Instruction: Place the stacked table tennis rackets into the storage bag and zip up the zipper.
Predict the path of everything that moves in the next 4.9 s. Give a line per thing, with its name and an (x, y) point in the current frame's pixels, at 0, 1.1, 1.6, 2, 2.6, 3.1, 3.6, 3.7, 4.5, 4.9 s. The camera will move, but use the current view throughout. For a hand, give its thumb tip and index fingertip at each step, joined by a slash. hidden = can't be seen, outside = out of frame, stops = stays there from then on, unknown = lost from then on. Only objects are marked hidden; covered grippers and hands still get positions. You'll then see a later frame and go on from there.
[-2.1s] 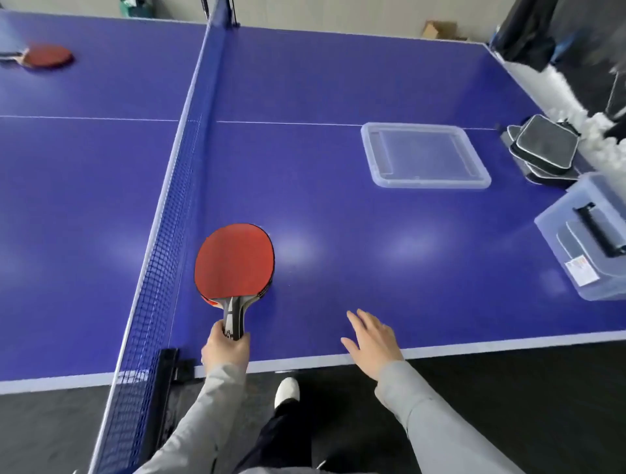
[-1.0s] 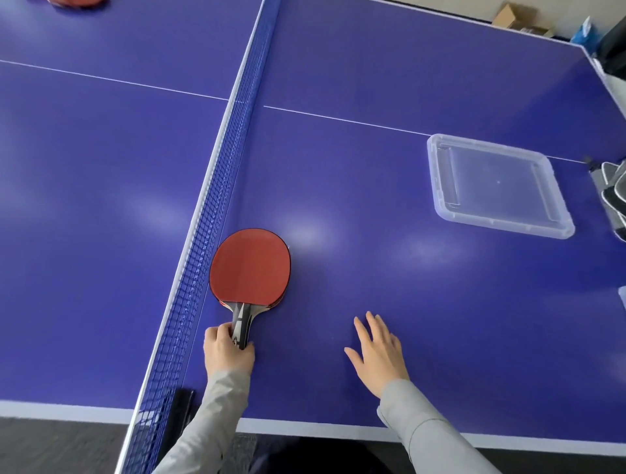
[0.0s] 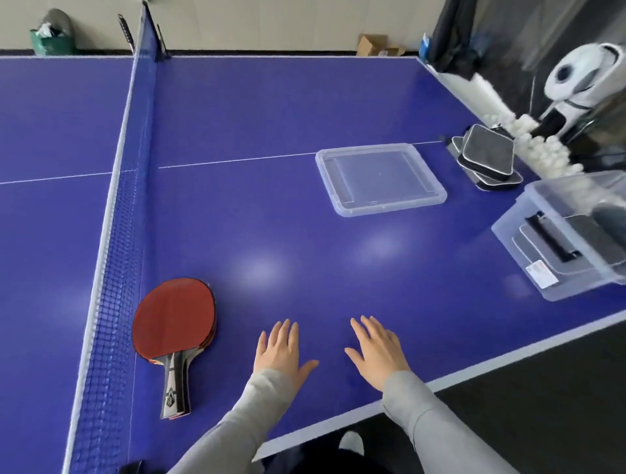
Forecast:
gray zippered racket bag with white piping: (488, 151) (488, 151) (488, 151) (488, 151) (488, 151) (482, 154) (496, 145) (504, 144) (556, 208) (525, 295)
left hand: (316, 353)/(293, 315) (610, 287)/(576, 247) (591, 214)/(555, 190) (561, 189)/(527, 173) (556, 186)/(518, 186) (558, 183)/(519, 189) (564, 179)/(520, 188) (569, 177)/(519, 187) (525, 218)/(503, 220) (534, 292)/(517, 286)
right hand: (347, 344)/(354, 315) outside outside (617, 199)/(613, 182) (547, 147)/(543, 148) (504, 151)/(507, 159) (516, 139)/(518, 141) (523, 135)/(525, 134) (595, 178)/(587, 162) (554, 268)/(544, 241)

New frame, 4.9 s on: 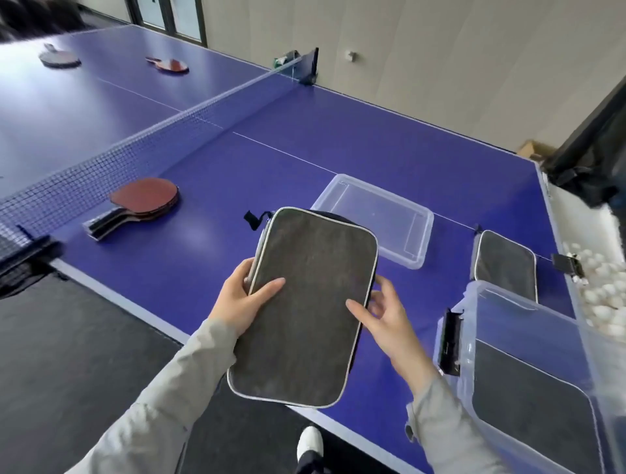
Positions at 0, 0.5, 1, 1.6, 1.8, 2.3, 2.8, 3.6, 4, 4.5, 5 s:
gray zippered racket bag with white piping: (304, 305) (254, 245) (261, 228) (218, 194) (212, 187) (213, 200) (239, 190) (247, 195) (255, 211) (259, 237) (256, 219)
left hand: (283, 281)/(275, 267) (250, 232)/(239, 212) (258, 216)/(256, 198) (213, 170)/(216, 159) (203, 156)/(207, 148) (207, 160)/(212, 162) (222, 162)/(212, 164) (227, 180)/(216, 191) (233, 184)/(228, 187) (244, 213)/(236, 205) (258, 219)/(266, 209)
right hand: (346, 301)/(360, 276) (284, 174)/(283, 171) (292, 169)/(289, 169) (290, 172)/(287, 170) (286, 179)/(283, 176) (287, 194)/(283, 190) (273, 235)/(271, 230) (225, 234)/(225, 236) (283, 222)/(291, 222) (264, 241)/(274, 233) (241, 223)/(247, 211)

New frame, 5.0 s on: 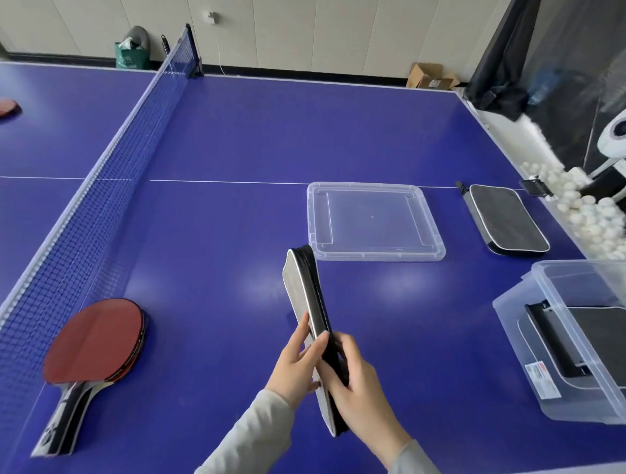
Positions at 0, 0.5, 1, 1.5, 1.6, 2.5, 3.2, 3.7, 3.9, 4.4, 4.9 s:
stacked pair of red table tennis rackets: (90, 357) (90, 357) (90, 357) (90, 357) (90, 357) (90, 357) (94, 355) (97, 352) (119, 341) (261, 323) (357, 340)
gray zippered racket bag with white piping: (313, 327) (315, 338) (314, 361) stops
left hand: (326, 333)/(315, 306) (315, 343)/(316, 318) (223, 362)/(226, 331) (255, 364)/(235, 333) (290, 368)/(267, 347) (255, 377)/(236, 361) (92, 417)/(67, 418) (97, 416)/(79, 423) (117, 405)/(101, 412) (259, 380)/(247, 382) (357, 395)/(344, 392)
right hand: (316, 356)/(315, 337) (320, 363)/(314, 343) (400, 361)/(392, 347) (388, 371)/(394, 344) (350, 375)/(357, 338) (344, 367)/(358, 342) (347, 381)/(360, 345) (344, 376)/(360, 342) (353, 376)/(370, 343) (382, 375)/(393, 342) (395, 388)/(397, 353)

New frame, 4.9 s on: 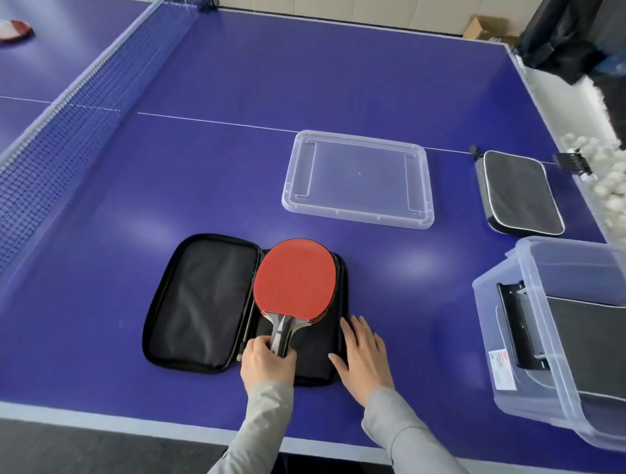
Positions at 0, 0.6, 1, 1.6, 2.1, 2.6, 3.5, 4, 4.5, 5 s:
gray zippered racket bag with white piping: (248, 308) (248, 308) (248, 308) (248, 308) (247, 307) (278, 304) (301, 309) (304, 316) (310, 319) (314, 319)
left hand: (287, 346)/(275, 342) (297, 344)/(283, 340) (299, 347)/(283, 342) (172, 330)/(145, 331) (149, 343)/(143, 327) (248, 364)/(245, 339) (232, 308)/(229, 302) (278, 297)/(261, 295) (294, 304)/(276, 295) (296, 305)/(281, 289)
right hand: (332, 348)/(344, 315) (331, 350)/(344, 316) (331, 350)/(344, 316) (331, 357)/(345, 324) (330, 358)/(345, 325) (323, 313)/(327, 298) (343, 314)/(347, 311) (353, 327)/(350, 321) (363, 332)/(351, 318) (370, 326)/(360, 320)

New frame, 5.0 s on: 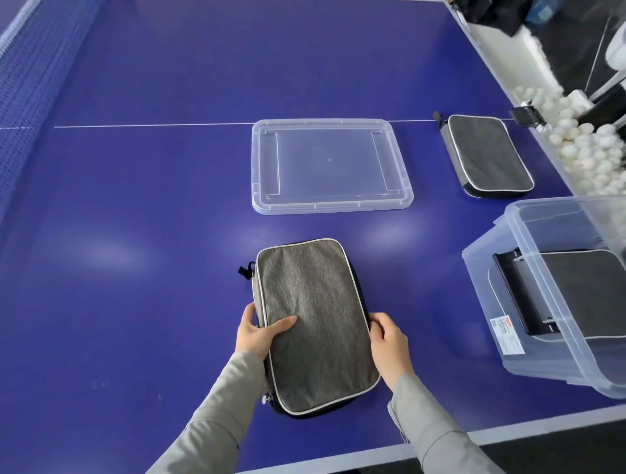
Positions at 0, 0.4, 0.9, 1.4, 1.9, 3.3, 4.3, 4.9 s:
gray zippered racket bag with white piping: (314, 325) (288, 293) (262, 268) (254, 270) (257, 271) (290, 293) (266, 305) (260, 311)
left hand: (296, 320)/(275, 304) (271, 295)/(245, 297) (253, 278)/(226, 291) (239, 282)/(213, 291) (234, 286)/(205, 279) (254, 314)/(238, 261) (247, 316)/(242, 259) (240, 317)/(252, 257)
right hand: (375, 322)/(364, 318) (356, 353)/(366, 349) (299, 361)/(306, 370) (336, 354)/(343, 374) (363, 310)/(374, 322) (361, 263)/(362, 259) (350, 224)/(347, 220) (308, 227)/(301, 225)

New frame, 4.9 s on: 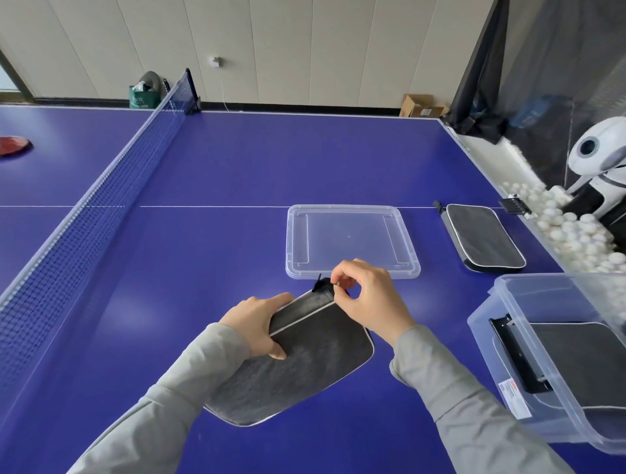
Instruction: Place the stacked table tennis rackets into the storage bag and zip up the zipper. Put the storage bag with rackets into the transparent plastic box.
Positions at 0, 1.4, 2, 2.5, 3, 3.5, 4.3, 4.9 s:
gray zippered racket bag with white piping: (296, 356) (289, 302) (353, 339) (554, 374) outside outside (590, 361) outside
left hand: (286, 354)/(296, 308) (241, 323)/(251, 313) (286, 321)/(285, 292) (443, 342)/(425, 304) outside/(614, 314) (589, 359)/(543, 320) (549, 370)/(507, 339) (598, 355)/(565, 309)
right hand: (340, 286)/(336, 284) (350, 316)/(369, 293) (430, 339)/(439, 312) outside outside outside outside outside

